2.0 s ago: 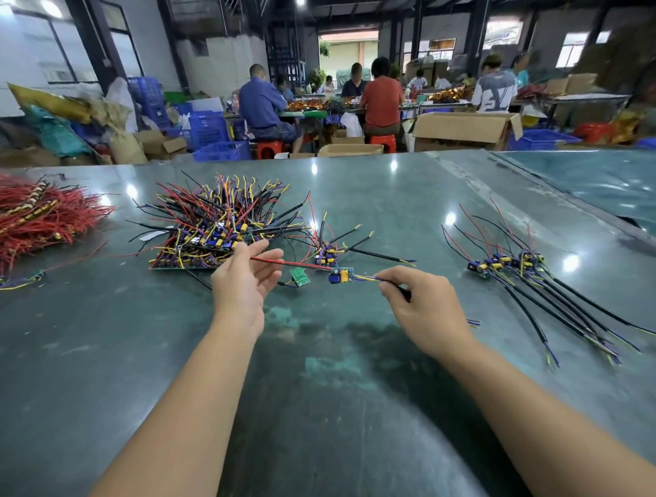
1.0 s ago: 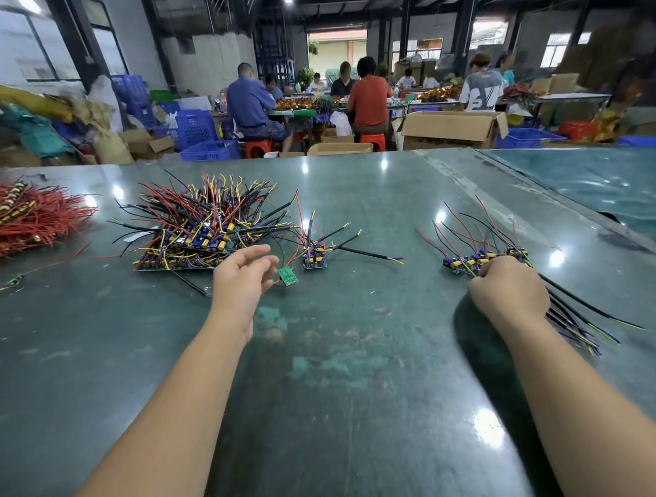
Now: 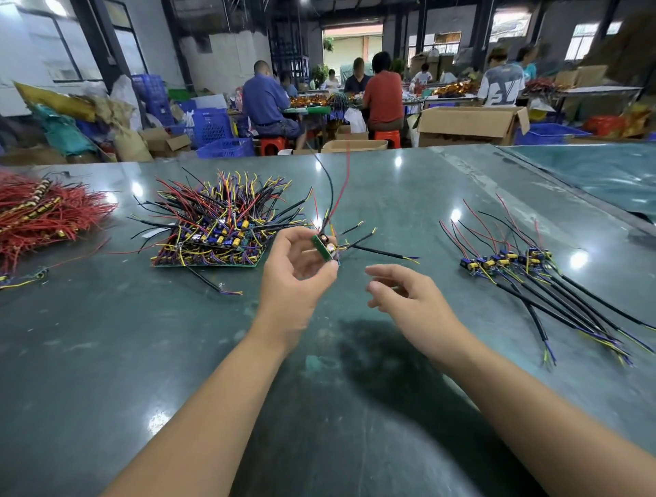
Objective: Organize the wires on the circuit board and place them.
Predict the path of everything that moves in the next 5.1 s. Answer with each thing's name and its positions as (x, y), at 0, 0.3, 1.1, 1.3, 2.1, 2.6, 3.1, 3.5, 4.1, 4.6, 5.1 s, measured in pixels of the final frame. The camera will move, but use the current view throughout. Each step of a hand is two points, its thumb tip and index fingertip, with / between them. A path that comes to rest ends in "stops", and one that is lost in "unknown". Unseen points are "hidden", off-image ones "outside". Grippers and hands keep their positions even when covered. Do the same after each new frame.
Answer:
small circuit board with wires: (324, 246) (359, 270) (354, 298) (348, 287) (367, 294) (362, 299) (362, 293) (363, 294) (360, 298) (346, 316) (353, 307)
left hand: (335, 263)/(321, 237) (366, 297)/(361, 258) (347, 271)/(348, 280) (342, 264)/(347, 271) (294, 241)/(307, 245) (274, 242)/(282, 245) (343, 270)/(347, 265) (341, 268)/(352, 266) (344, 263)/(359, 271) (256, 237)/(286, 248) (281, 231)/(308, 244)
right hand: (370, 282)/(360, 274) (379, 258)/(355, 268) (370, 277)/(369, 286) (349, 286)/(376, 306) (367, 281)/(363, 293) (361, 289)/(357, 301) (364, 287)/(361, 296) (363, 287)/(360, 296) (361, 292)/(358, 300) (346, 308)/(345, 318) (352, 300)/(349, 309)

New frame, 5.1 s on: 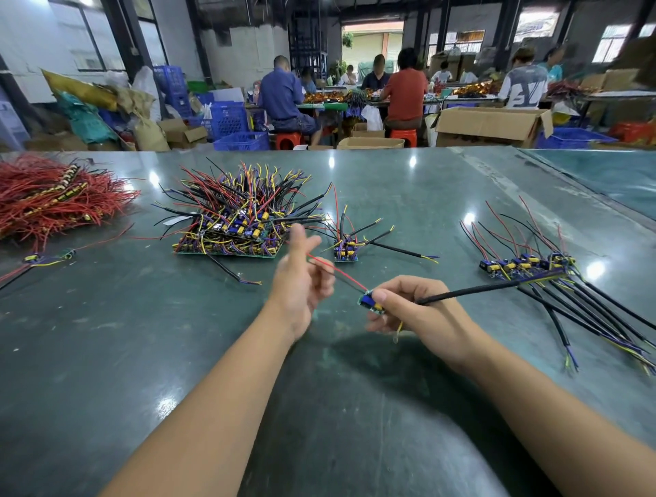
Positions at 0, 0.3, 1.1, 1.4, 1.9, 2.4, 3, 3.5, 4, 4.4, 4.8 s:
small circuit board with wires: (371, 302) (376, 284) (372, 267) (369, 269) (363, 277) (359, 282) (355, 275) (360, 272) (356, 266) (358, 266) (365, 274)
left hand: (304, 224)/(328, 238) (370, 276)/(382, 274) (368, 266)/(377, 258) (366, 267)/(378, 258) (388, 290)/(383, 265) (392, 290)/(386, 275) (368, 272)/(373, 267) (367, 266)/(374, 264) (369, 264)/(382, 256) (373, 271)/(378, 247) (370, 271)/(384, 264)
right hand: (371, 295)/(368, 304) (386, 278)/(388, 275) (400, 265)/(401, 265) (405, 265)/(405, 263) (399, 268)/(398, 271) (393, 267)/(393, 275) (395, 271)/(392, 270) (400, 267)/(396, 264) (406, 270)/(400, 261) (406, 263)/(402, 262) (399, 271)/(408, 269)

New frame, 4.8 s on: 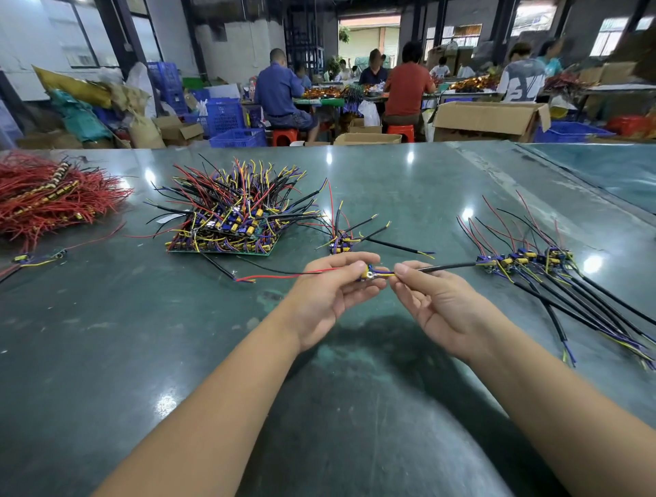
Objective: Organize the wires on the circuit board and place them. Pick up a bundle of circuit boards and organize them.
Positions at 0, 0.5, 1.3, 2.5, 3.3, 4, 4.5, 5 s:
small circuit board with wires: (360, 272) (354, 274) (347, 264) (357, 252) (480, 258) (477, 261) (481, 260) (486, 259)
left hand: (364, 268)/(379, 261) (372, 281)/(375, 265) (360, 268)/(362, 255) (368, 270)/(347, 233) (346, 253)/(342, 237) (336, 251)/(335, 237) (330, 278)/(336, 267) (333, 246)/(338, 247)
right hand: (395, 268)/(403, 266) (384, 272)/(392, 270) (461, 241)/(432, 242) (411, 265)/(397, 241) (502, 281)/(506, 269) (511, 293)/(516, 288) (459, 263)/(458, 262) (394, 292)/(383, 296)

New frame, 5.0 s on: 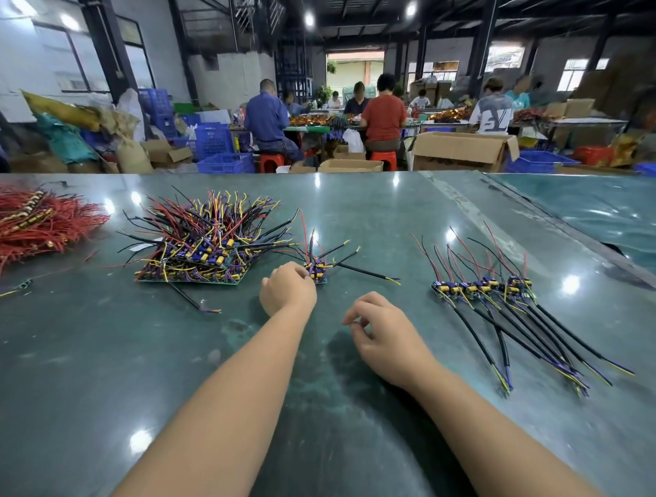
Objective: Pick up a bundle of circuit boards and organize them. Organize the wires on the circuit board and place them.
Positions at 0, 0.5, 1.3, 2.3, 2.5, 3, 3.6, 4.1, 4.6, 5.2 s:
small circuit board with wires: (317, 265) (321, 273) (348, 274) (340, 288) (342, 293) (339, 301) (342, 301) (338, 301) (341, 303) (339, 297)
small circuit board with wires: (318, 273) (323, 280) (362, 282) (354, 297) (357, 299) (357, 304) (361, 303) (355, 306) (356, 307) (354, 301)
small circuit board with wires: (319, 280) (324, 288) (360, 297) (351, 312) (352, 314) (351, 318) (357, 318) (352, 319) (355, 321) (352, 314)
left hand: (302, 275)/(306, 276) (319, 273)/(311, 279) (342, 289)/(347, 287) (340, 300)/(349, 295) (343, 304)/(349, 294) (336, 317)/(350, 303) (345, 314)/(355, 305) (335, 318)/(345, 309) (336, 318)/(347, 307) (338, 304)/(355, 296)
right hand: (353, 321)/(343, 325) (373, 314)/(358, 312) (367, 286)/(357, 284) (359, 302)/(351, 304) (356, 306)/(347, 305) (358, 314)/(350, 313) (361, 313)/(352, 312) (358, 315)/(346, 311) (360, 315)/(346, 309) (360, 307)/(347, 303)

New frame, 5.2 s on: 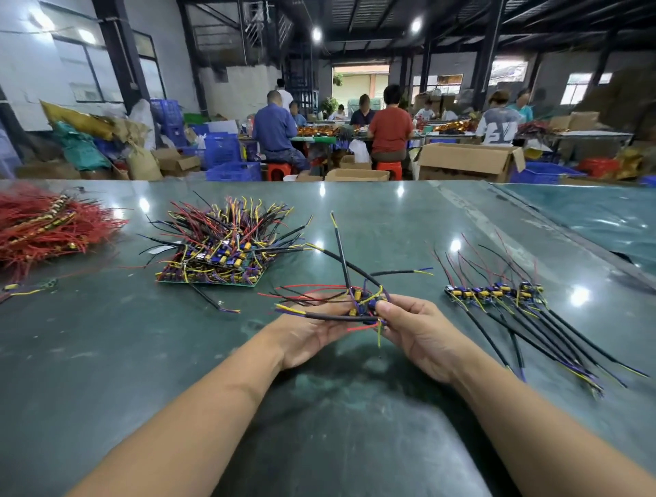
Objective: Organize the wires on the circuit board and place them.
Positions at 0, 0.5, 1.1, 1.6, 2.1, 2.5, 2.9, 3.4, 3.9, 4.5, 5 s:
small circuit board with wires: (358, 297) (272, 283) (269, 294) stops
small circuit board with wires: (372, 302) (408, 286) (400, 272) (371, 299) (370, 312) (369, 303) (360, 297) (349, 290) stops
small circuit board with wires: (371, 314) (405, 299) (389, 277) (358, 303) (351, 310) (320, 281) (333, 295) (342, 303) (343, 309) (348, 311) (355, 322)
left hand: (357, 304)/(373, 297) (297, 276)/(297, 272) (332, 288)/(342, 284) (358, 301)/(361, 300) (352, 307)/(362, 306) (322, 277)/(321, 273) (339, 294)/(341, 288) (346, 298)/(348, 294) (341, 288)/(347, 298) (338, 282)/(347, 280) (355, 303)/(359, 293)
right hand: (378, 308)/(364, 304) (403, 284)/(406, 285) (393, 281)/(395, 275) (361, 307)/(363, 302) (371, 306)/(360, 302) (363, 301)/(364, 303) (344, 311)/(338, 296) (347, 302)/(358, 319) (349, 306)/(343, 301) (355, 320)/(346, 321) (357, 323)/(351, 327)

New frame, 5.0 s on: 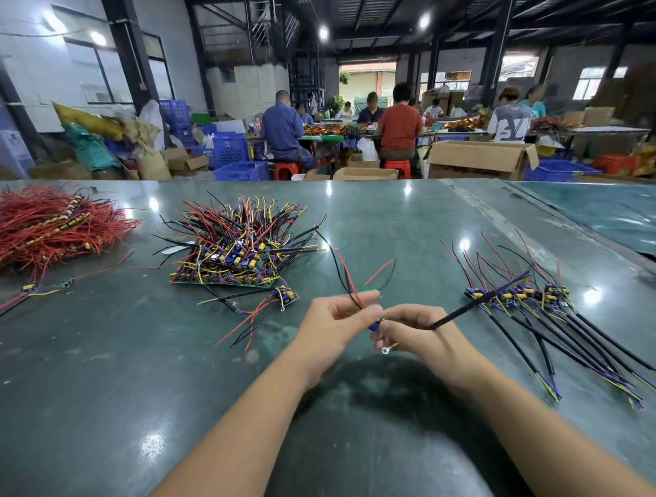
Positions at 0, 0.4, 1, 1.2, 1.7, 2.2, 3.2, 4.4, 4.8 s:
small circuit board with wires: (376, 326) (371, 335) (372, 332) (371, 341) (372, 335) (369, 345) (355, 300) (355, 304) (349, 296)
left hand: (375, 306)/(379, 296) (344, 275)/(360, 292) (367, 297)/(379, 299) (322, 275)/(337, 277) (358, 295)/(368, 288) (297, 266)/(305, 261) (350, 294)/(360, 289) (377, 308)/(367, 295) (366, 303)/(360, 288)
right hand: (378, 327)/(372, 331) (374, 342)/(373, 346) (373, 336)/(375, 342) (374, 346)/(375, 350) (373, 340)/(378, 347) (373, 347)/(375, 354) (395, 306)/(393, 305) (396, 297)/(402, 293) (409, 287)/(406, 286)

